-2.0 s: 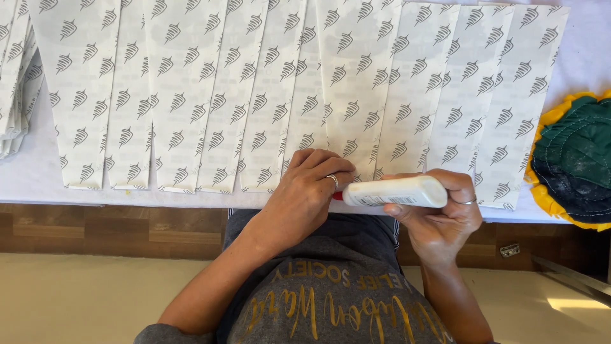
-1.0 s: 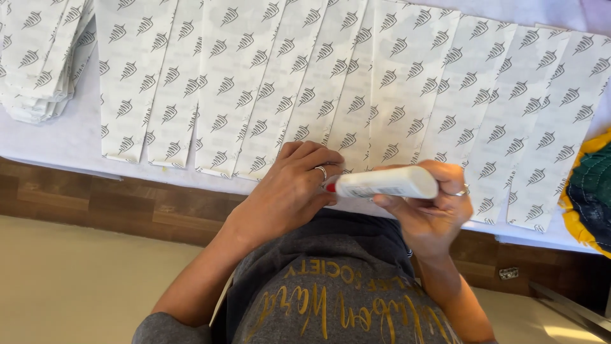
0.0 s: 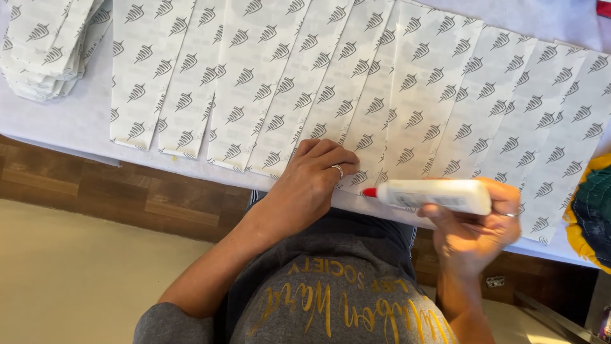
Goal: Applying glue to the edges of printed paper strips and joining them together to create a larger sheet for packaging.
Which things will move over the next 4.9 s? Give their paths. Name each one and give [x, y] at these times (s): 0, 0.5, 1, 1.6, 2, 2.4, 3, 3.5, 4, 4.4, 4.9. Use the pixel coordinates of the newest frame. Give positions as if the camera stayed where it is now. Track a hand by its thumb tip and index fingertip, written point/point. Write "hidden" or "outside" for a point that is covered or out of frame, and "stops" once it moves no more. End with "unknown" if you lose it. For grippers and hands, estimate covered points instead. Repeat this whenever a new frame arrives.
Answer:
white glue bottle with red tip: [432, 196] [393, 183] [352, 174] [346, 175] [391, 184] [325, 164] [328, 160] [307, 161] [339, 163] [280, 151] [262, 145]
left hand: [324, 178]/[357, 169] [308, 176]/[310, 165] [300, 187]/[308, 164] [292, 164]/[305, 167] [276, 157]/[290, 150] [262, 176]/[268, 151] [256, 185]/[259, 152] [250, 156]/[258, 150] [226, 152]/[230, 147] [210, 161]/[217, 145] [200, 175]/[217, 144]
right hand: [426, 206]/[471, 193] [387, 199]/[434, 179] [347, 186]/[384, 161] [339, 183]/[378, 164] [388, 190]/[430, 177] [320, 174]/[355, 150] [322, 171]/[358, 146] [301, 171]/[335, 148] [335, 171]/[375, 149] [276, 162]/[309, 135] [259, 155]/[287, 126]

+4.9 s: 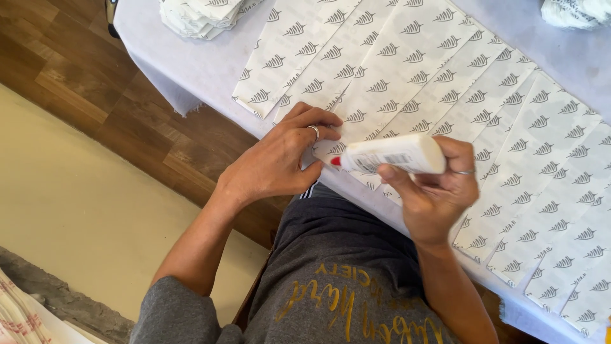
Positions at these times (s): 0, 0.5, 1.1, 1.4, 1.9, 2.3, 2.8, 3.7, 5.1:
white glue bottle with red tip: [390, 156] [377, 148] [406, 149] [352, 120] [317, 103] [331, 114] [353, 118] [219, 58] [436, 130]
left hand: [316, 162]/[342, 138] [320, 142]/[341, 137] [301, 113]/[303, 111] [288, 126]/[294, 109] [268, 132]/[285, 115] [279, 121]/[290, 110] [258, 110]/[285, 101] [217, 108]/[236, 85] [207, 111]/[215, 94]
right hand: [382, 163]/[425, 148] [368, 157]/[411, 144] [400, 157]/[446, 144] [349, 130]/[391, 115] [322, 115]/[356, 97] [333, 124]/[374, 109] [354, 127]/[394, 113] [243, 71]/[280, 51] [390, 142]/[426, 114]

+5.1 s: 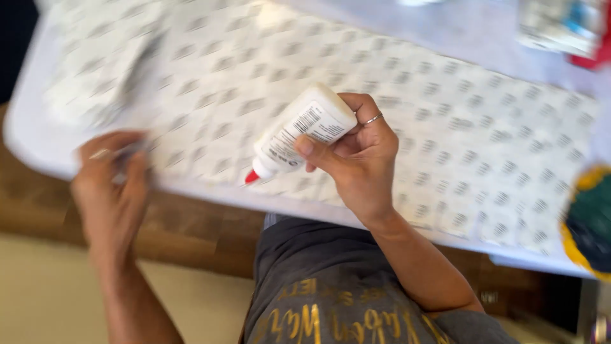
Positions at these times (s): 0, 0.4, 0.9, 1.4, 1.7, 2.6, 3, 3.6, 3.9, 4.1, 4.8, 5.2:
white glue bottle with red tip: [304, 131] [608, 180] outside stops
left hand: [134, 159]/[139, 141] [186, 182]/[191, 162] [559, 275]/[532, 256] [538, 253]/[557, 243] [542, 251]/[557, 245] [528, 261]/[556, 249] [535, 263]/[559, 249] [506, 256]/[535, 249] [531, 252]/[538, 256] [531, 250]/[537, 255] [518, 244]/[544, 247] [526, 253]/[523, 247]
right hand: [300, 145]/[326, 112] outside [590, 245]/outside [577, 260]/[590, 252] [575, 256]/[593, 250] [569, 263]/[578, 263] [572, 273]/[578, 269] [568, 269]/[563, 263] [556, 263]/[560, 263] [558, 260]/[563, 264] [563, 256]/[578, 258] [553, 255]/[578, 255]

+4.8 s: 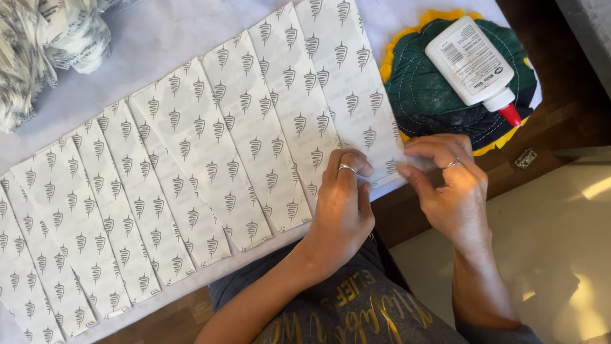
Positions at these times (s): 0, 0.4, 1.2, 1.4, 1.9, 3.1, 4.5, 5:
left hand: [355, 187]/[367, 177] [384, 176]/[376, 174] [349, 193]/[362, 187] [342, 205]/[361, 186] [324, 205]/[321, 201] [318, 216]/[311, 213] [337, 203]/[319, 196] [321, 210]/[317, 209]
right hand: [402, 161]/[411, 154] [395, 167]/[405, 155] [398, 159]/[403, 151] [404, 155]/[401, 154] [346, 200]/[340, 191] [350, 202]/[345, 198] [343, 189]/[349, 187] [340, 188]/[347, 185]

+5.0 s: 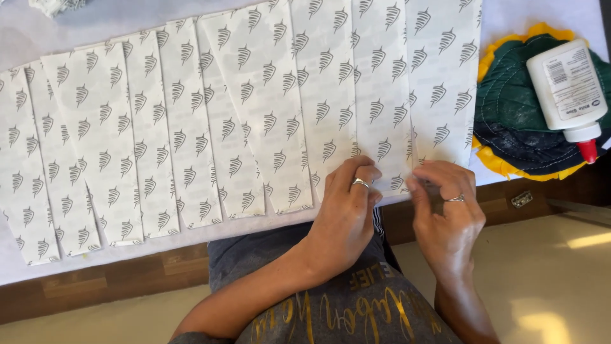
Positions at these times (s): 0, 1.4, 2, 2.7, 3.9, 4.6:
left hand: [375, 194]/[372, 192] [326, 209]/[323, 209] [327, 205]/[322, 206] [323, 203]/[321, 205] [264, 220]/[262, 220] [268, 226]/[268, 225]
right hand: [405, 177]/[415, 176] [352, 204]/[352, 208] [342, 197]/[354, 193] [353, 192]/[356, 193] [289, 214]/[287, 212] [295, 217]/[294, 218]

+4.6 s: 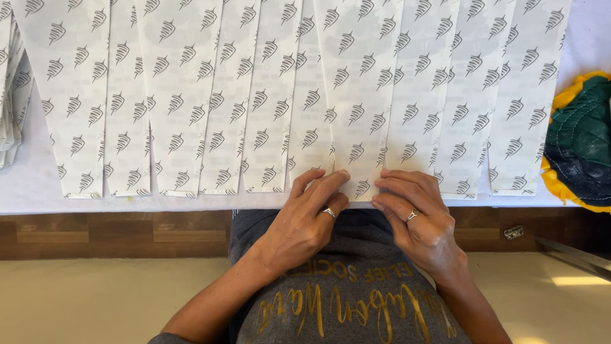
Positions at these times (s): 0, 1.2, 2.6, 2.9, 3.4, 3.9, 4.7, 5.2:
left hand: [346, 200]/[342, 200] [354, 188]/[343, 187] [291, 190]/[288, 189] [294, 197]/[291, 196] [298, 193]/[292, 198] [292, 195]/[291, 187] [294, 190]/[299, 185] [245, 193]/[244, 182]
right hand: [372, 196]/[373, 197] [373, 189]/[371, 188] [324, 192]/[319, 190] [322, 195]/[321, 197] [323, 191]/[329, 196] [317, 189]/[323, 185] [325, 187]/[328, 183] [274, 191]/[271, 186]

